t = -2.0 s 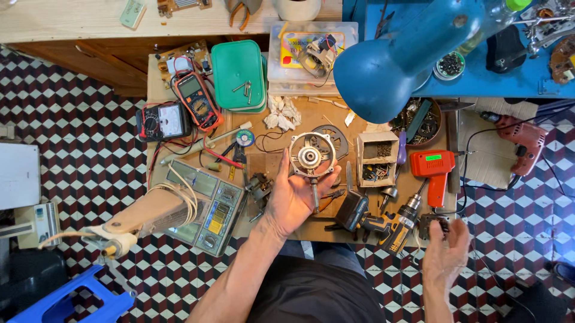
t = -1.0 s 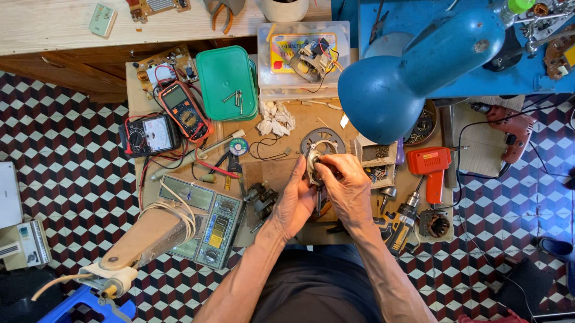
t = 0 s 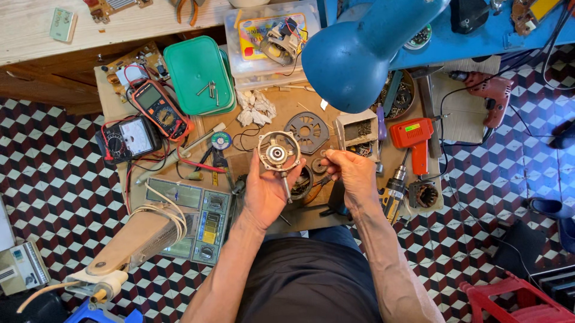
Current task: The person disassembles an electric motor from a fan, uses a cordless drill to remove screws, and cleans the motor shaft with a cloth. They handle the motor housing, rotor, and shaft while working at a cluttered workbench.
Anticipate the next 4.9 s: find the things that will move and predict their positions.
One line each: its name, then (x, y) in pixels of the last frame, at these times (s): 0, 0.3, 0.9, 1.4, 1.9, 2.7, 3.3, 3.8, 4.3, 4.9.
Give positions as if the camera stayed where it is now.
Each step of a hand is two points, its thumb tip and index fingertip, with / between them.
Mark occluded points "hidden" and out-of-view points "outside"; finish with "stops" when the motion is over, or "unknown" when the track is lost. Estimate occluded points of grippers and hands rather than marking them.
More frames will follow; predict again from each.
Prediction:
round metal motor end housing: (279, 152) (237, 160) (225, 166) (250, 161) (257, 160) (253, 158) (213, 166) (201, 154) (261, 128) (287, 125)
small white wiping cloth: (246, 118) (246, 118) (246, 118) (246, 118) (246, 118) (246, 118) (246, 118) (253, 118) (282, 134) (284, 119)
left hand: (253, 150)/(287, 148) (212, 163)/(247, 157) (198, 168)/(233, 162) (226, 159)/(256, 154) (234, 156)/(261, 153) (231, 155)/(257, 152) (188, 171)/(222, 162) (174, 160)/(205, 150) (236, 128)/(264, 125) (274, 128)/(289, 118)
right hand: (331, 152)/(326, 156) (331, 158)/(328, 163) (321, 158)/(320, 161) (384, 174)/(380, 175) (386, 165)/(384, 166) (392, 165)/(389, 165) (305, 146)/(305, 141) (249, 121)/(255, 117) (279, 140)/(282, 125) (287, 115)/(289, 113)

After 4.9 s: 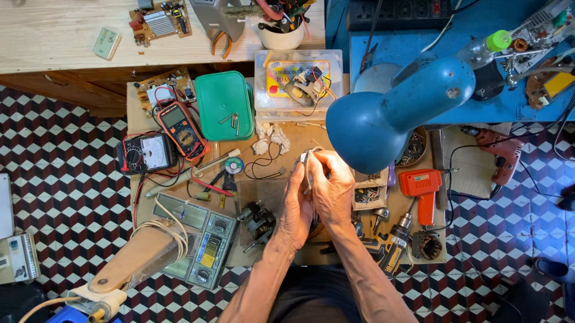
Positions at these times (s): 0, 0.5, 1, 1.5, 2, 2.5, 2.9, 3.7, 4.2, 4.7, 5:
round metal motor end housing: (308, 167) (311, 168) (314, 172) (310, 164) (319, 169) (316, 170) (321, 175) (319, 179) (284, 184) (268, 175) (281, 175)
small white wiping cloth: (305, 159) (305, 170) (316, 175) (316, 174) (317, 172) (348, 175) (319, 174) (317, 178) (329, 189) hidden hidden
blue desk lamp: (381, 123) (381, 123) (381, 123) (381, 123) (381, 123) (381, 123) (381, 123) (381, 123) (381, 123) (381, 123) (382, 109)
left hand: (296, 169)/(310, 160) (288, 165)/(310, 161) (318, 194)/(300, 158) (309, 176)/(299, 154) (300, 165)/(319, 161) (292, 164)/(318, 158) (300, 171)/(320, 167) (297, 174)/(312, 173) (251, 183)/(294, 180) (228, 173)/(272, 164) (237, 166)/(289, 174)
right hand: (310, 160)/(311, 157) (310, 175)/(309, 164) (320, 165)/(313, 158) (312, 173)/(309, 172) (327, 167)/(326, 163) (357, 172)/(358, 163) (323, 180)/(328, 173) (324, 177)/(329, 178) (333, 187)/(334, 184) (410, 153)/(412, 146) (398, 94)/(411, 78)

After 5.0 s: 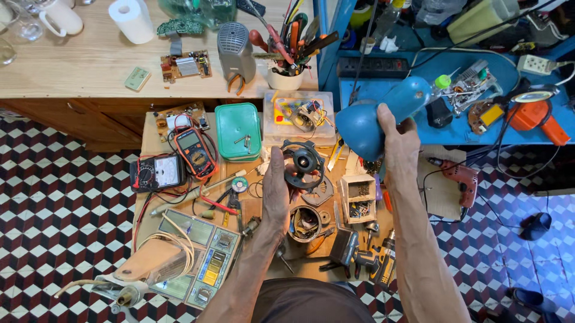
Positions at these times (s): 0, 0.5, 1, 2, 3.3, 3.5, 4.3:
round metal motor end housing: (304, 164) (320, 155) (349, 125) (354, 119) (354, 123) stops
blue desk lamp: (373, 123) (390, 109) (400, 104) (400, 104) (401, 104) stops
left hand: (273, 153)/(308, 168) (290, 141)/(325, 158) (318, 110)/(357, 129) (322, 111)/(355, 121) (323, 113)/(336, 110) (328, 117)/(339, 113) (324, 119)/(356, 126)
right hand: (384, 108)/(389, 106) (411, 84)/(393, 97) (425, 77)/(399, 91) (427, 77)/(398, 93) stops

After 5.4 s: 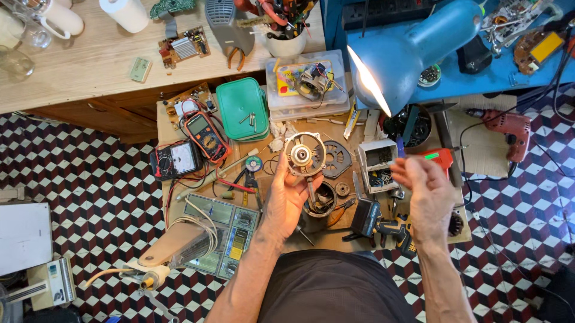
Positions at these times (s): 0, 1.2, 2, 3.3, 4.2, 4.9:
round metal motor end housing: (305, 154) (307, 174) (297, 182) (264, 161) stops
metal rotor with long shaft: (397, 196) (397, 196) (397, 196) (397, 196) (389, 199) (385, 208)
left hand: (281, 158)/(299, 154) (296, 168)/(307, 171) (285, 176)/(296, 177) (360, 198)/(369, 197) (339, 171)/(349, 183) (330, 168)/(339, 170)
right hand: (415, 161)/(408, 156) (407, 199)/(408, 198) (419, 193)/(418, 196) (384, 209)/(379, 207) (380, 197)/(395, 201) (377, 217)/(390, 206)

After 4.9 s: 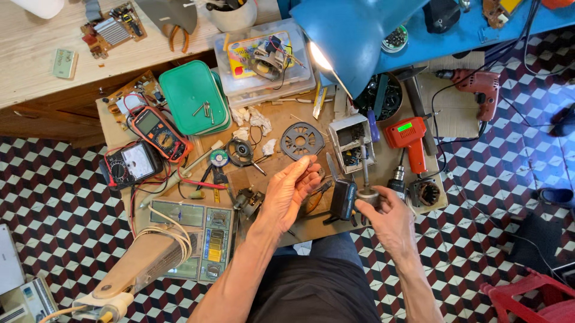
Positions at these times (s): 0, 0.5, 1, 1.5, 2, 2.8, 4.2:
metal rotor with long shaft: (367, 192) (302, 173) (298, 176) (300, 182) (298, 184) (292, 185) (291, 185)
left hand: (302, 161)/(313, 159) (247, 163)/(250, 154) (240, 153)/(250, 143) (242, 152)/(246, 146) (243, 154)/(246, 150) (250, 162)/(245, 144) (252, 170)/(262, 164)
right hand: (360, 203)/(373, 188) (298, 192)/(304, 163) (297, 194)/(301, 168) (298, 199)/(304, 173) (295, 201)/(301, 175) (290, 201)/(296, 174) (289, 201)/(294, 178)

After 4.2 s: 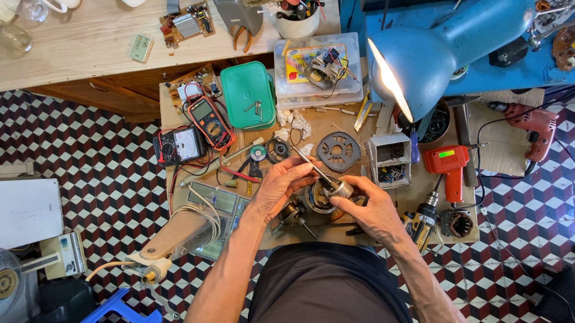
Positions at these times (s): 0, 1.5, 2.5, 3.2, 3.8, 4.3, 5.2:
small white wiping cloth: (305, 150) (305, 150) (305, 150) (318, 139) (301, 151) (307, 160) (310, 172)
metal rotor with long shaft: (338, 188) (335, 182) (360, 190) (358, 183) (329, 171) (323, 177) (321, 181)
left hand: (305, 166)/(313, 162) (318, 179)/(326, 168) (287, 144)/(286, 139) (309, 141)/(308, 142) (288, 155)/(290, 156) (294, 167)/(297, 166) (300, 175)/(310, 163)
right hand: (335, 202)/(340, 182) (330, 197)/(336, 175) (358, 204)/(365, 185) (356, 192)/(362, 178) (326, 179)/(333, 167) (321, 185)/(324, 169) (327, 186)/(319, 177)

